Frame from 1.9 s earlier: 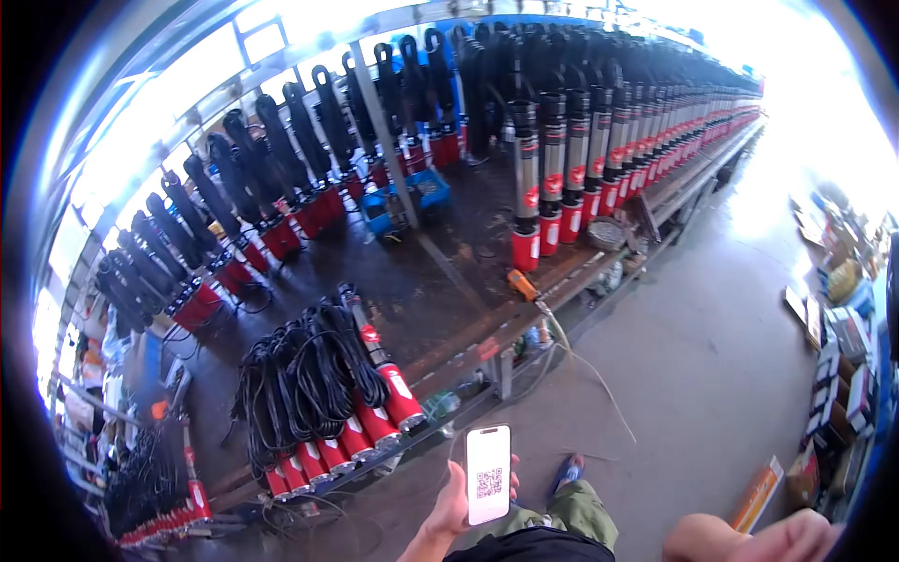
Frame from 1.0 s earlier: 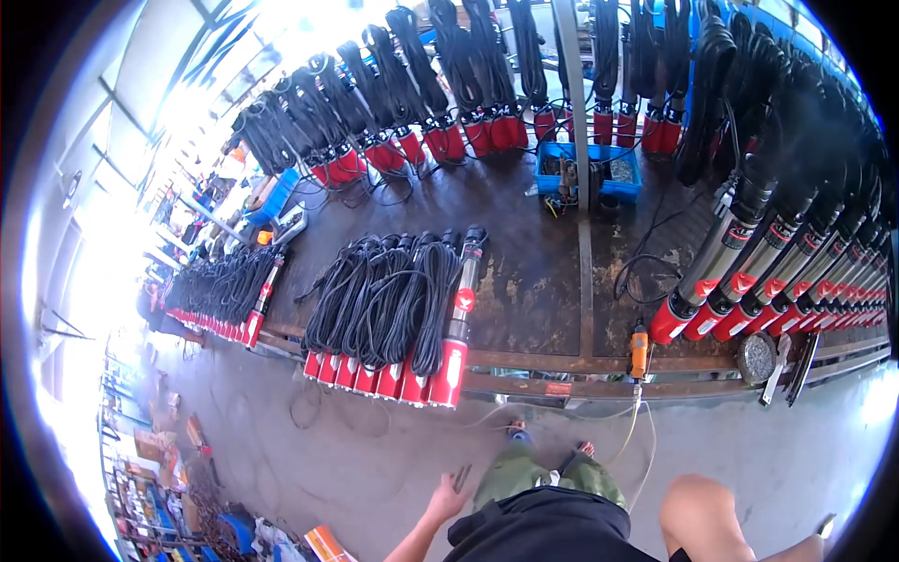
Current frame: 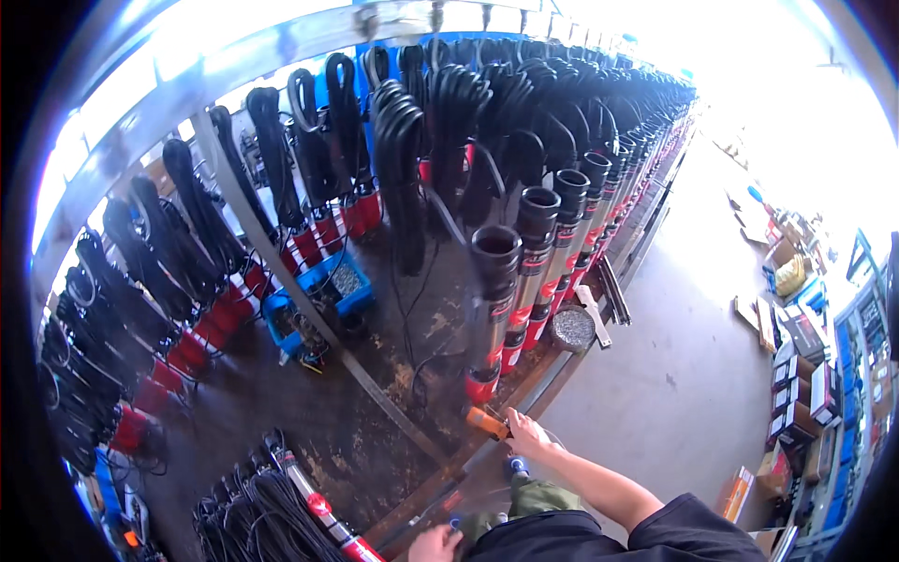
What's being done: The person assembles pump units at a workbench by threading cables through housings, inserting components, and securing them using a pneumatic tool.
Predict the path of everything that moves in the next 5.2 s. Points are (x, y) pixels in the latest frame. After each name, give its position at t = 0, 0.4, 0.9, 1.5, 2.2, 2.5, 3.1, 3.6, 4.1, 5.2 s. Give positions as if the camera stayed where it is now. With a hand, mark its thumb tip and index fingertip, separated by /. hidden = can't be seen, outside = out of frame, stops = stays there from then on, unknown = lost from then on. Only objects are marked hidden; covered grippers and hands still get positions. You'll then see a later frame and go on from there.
orange pneumatic screwdriver: (486, 421) (548, 409) (534, 388) stops
steel pump with red base: (489, 330) (489, 330) (448, 380) (443, 466) (441, 496) (441, 487) (412, 502) (408, 535) (368, 539) (468, 497)
coiled black power cable: (400, 176) (400, 176) (400, 176) (392, 150) (374, 427) (342, 421) (358, 418) (384, 405) stops
left hand: (455, 537)/(453, 530) (509, 337)/(488, 313) (413, 325)/(405, 317) (510, 525)/(504, 519) outside outside outside outside outside (638, 537)/(629, 515)
right hand: (508, 439)/(508, 418) (566, 420)/(567, 412) (550, 400)/(547, 384) (378, 207)/(405, 174) (394, 379)/(398, 359) (371, 367)/(365, 391) (366, 410)/(359, 392) (401, 475)/(393, 478) (404, 461)/(394, 457) (457, 455)/(441, 488)

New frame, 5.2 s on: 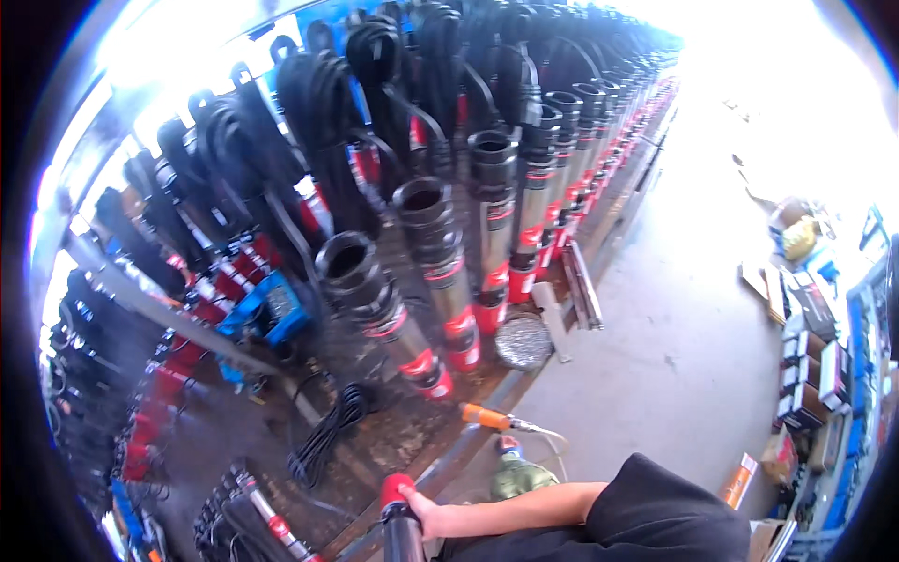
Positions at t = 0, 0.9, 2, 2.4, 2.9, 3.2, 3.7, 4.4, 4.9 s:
steel pump with red base: (402, 531) (392, 511) (422, 558) (429, 557) (415, 505) (348, 484) (257, 438) (343, 442) (356, 442)
perforated metal strip: (551, 320) (564, 326) (296, 533) (303, 544) hidden hidden hidden hidden (345, 498)
left hand: outside (322, 536)/(343, 536) (385, 540)/(386, 519) (413, 552)/(391, 523) (418, 534)/(389, 518) (423, 518)/(398, 505) (328, 483)/(338, 485) (354, 467)/(364, 467) (361, 460)/(375, 471)
right hand: (399, 483)/(385, 514) (576, 348)/(588, 349) (424, 497)/(407, 494) (433, 509)/(412, 506) (445, 485)/(441, 484) (433, 506)/(390, 511) (335, 482)/(332, 482) (365, 465)/(368, 466) (375, 475)/(383, 472)

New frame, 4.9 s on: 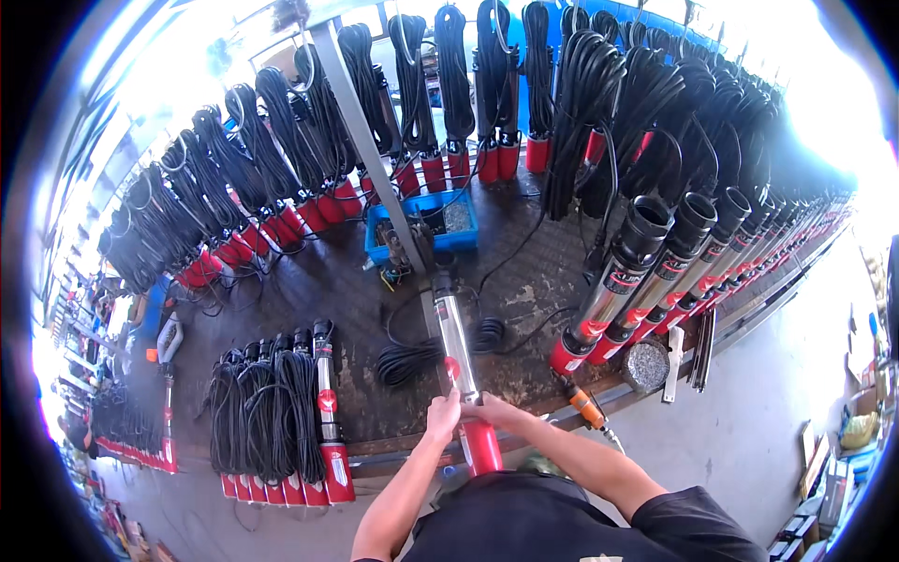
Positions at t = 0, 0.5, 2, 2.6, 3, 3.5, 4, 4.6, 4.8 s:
left hand: (454, 390)/(456, 406) (472, 402)/(462, 406) (474, 415)/(465, 408) (470, 414)/(472, 410) (476, 410)/(464, 401) (480, 408)/(460, 396) stops
right hand: (460, 409)/(463, 411) (474, 404)/(469, 407) (473, 403)/(482, 386) (484, 432)/(485, 398) (488, 425)/(482, 402) (643, 371)/(647, 370) (573, 391)/(571, 388) (490, 394)/(490, 390) (565, 385)/(551, 392)

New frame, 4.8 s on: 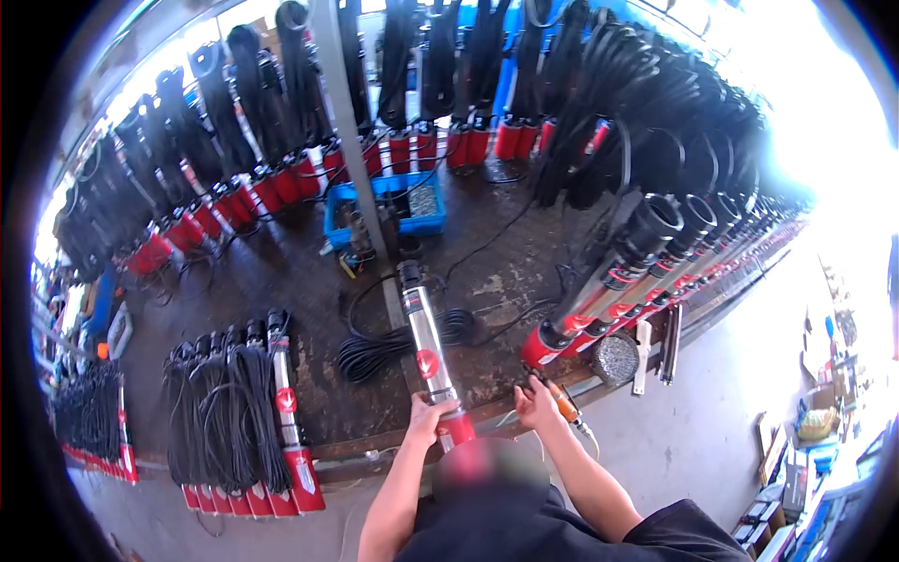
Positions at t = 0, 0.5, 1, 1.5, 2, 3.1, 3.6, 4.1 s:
orange pneumatic screwdriver: (560, 402) (553, 401) (525, 395) (502, 379) (497, 375) (496, 382) stops
right hand: (531, 377)/(517, 383) (556, 384)/(542, 399) (487, 386)/(507, 348) (478, 370)/(484, 357) (471, 372)/(479, 362) (473, 376)/(482, 364) (470, 383)/(476, 373) (468, 381)/(475, 374)

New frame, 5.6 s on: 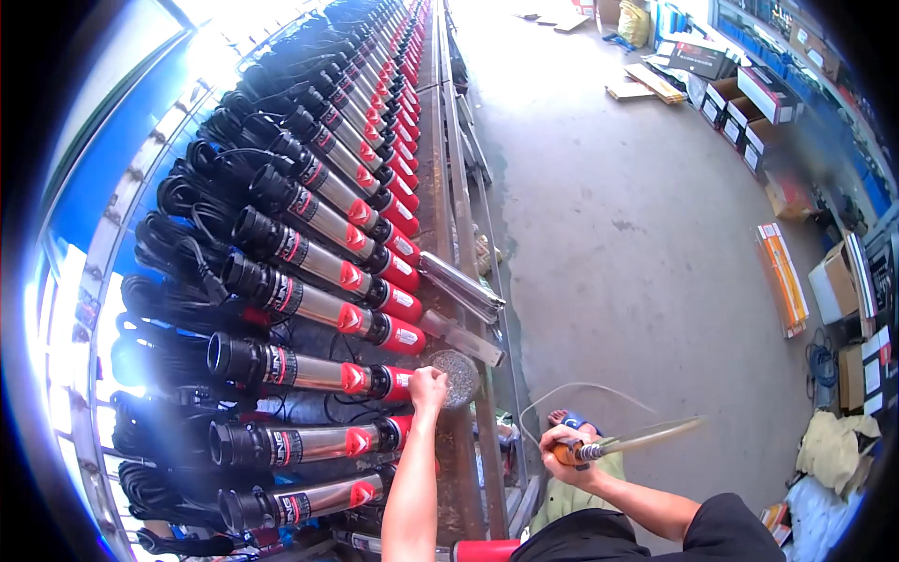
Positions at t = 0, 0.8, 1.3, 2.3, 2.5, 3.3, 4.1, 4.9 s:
orange pneumatic screwdriver: (573, 452) (478, 541) outside (446, 531) (442, 541) (440, 519) (472, 472) (590, 442)
steel pump with red base: (442, 552) (442, 552) (442, 552) (415, 549) (418, 546) (419, 544) (426, 543) (397, 561)
left hand: (444, 376)/(442, 376) (431, 537)/(435, 529) outside (463, 548)/(466, 544) (462, 556)/(465, 553) (465, 551)/(466, 552) (454, 532)/(465, 539) (449, 387)/(447, 385)
right hand: (545, 455)/(544, 446) (445, 544)/(444, 538) outside (440, 543)/(429, 540) (438, 552)/(428, 551) (438, 536)/(429, 532) (459, 491)/(452, 480) (562, 452)/(564, 441)

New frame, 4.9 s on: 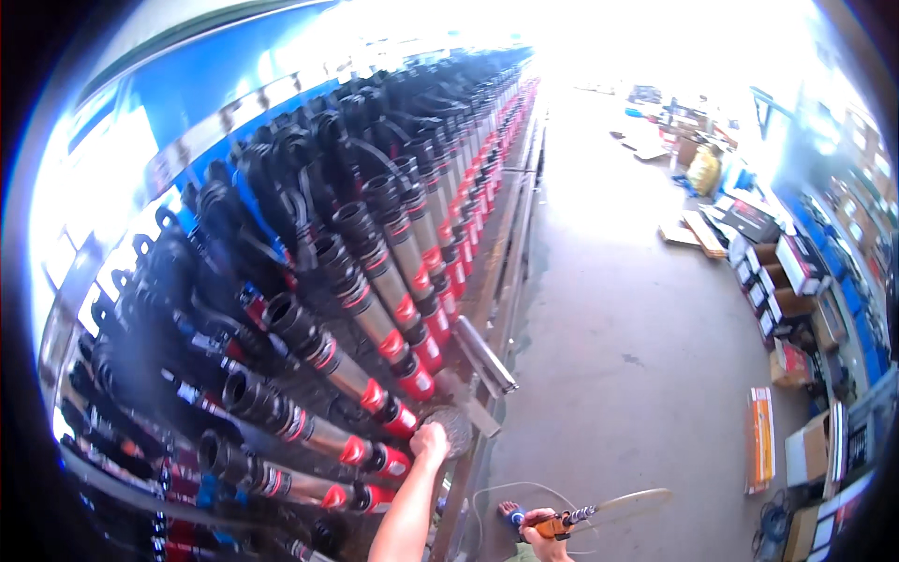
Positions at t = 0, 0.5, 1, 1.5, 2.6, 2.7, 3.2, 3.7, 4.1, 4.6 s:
orange pneumatic screwdriver: (551, 527) (528, 507) (376, 559) (293, 543) (277, 515) (278, 515) (277, 509) (288, 519) (280, 524) (270, 522)
steel pump with red base: (306, 552) (306, 552) (306, 552) (306, 552) outside outside outside outside outside (294, 539)
left hand: (437, 438)/(434, 436) (425, 464)/(429, 469) outside (302, 542)/(312, 545) (321, 561)/(319, 554) (319, 561)/(319, 556) (309, 549)/(315, 546) (305, 537)/(308, 537) (301, 531)/(307, 533) (306, 537)/(304, 534)
right hand: (522, 528)/(528, 519) (498, 508)/(500, 501) outside/(345, 554) (288, 551)/(278, 541) (277, 526)/(269, 521) (277, 525)/(269, 520) (275, 522)/(267, 516) (282, 528)/(270, 518) (279, 534)/(268, 527) (272, 532)/(261, 527)

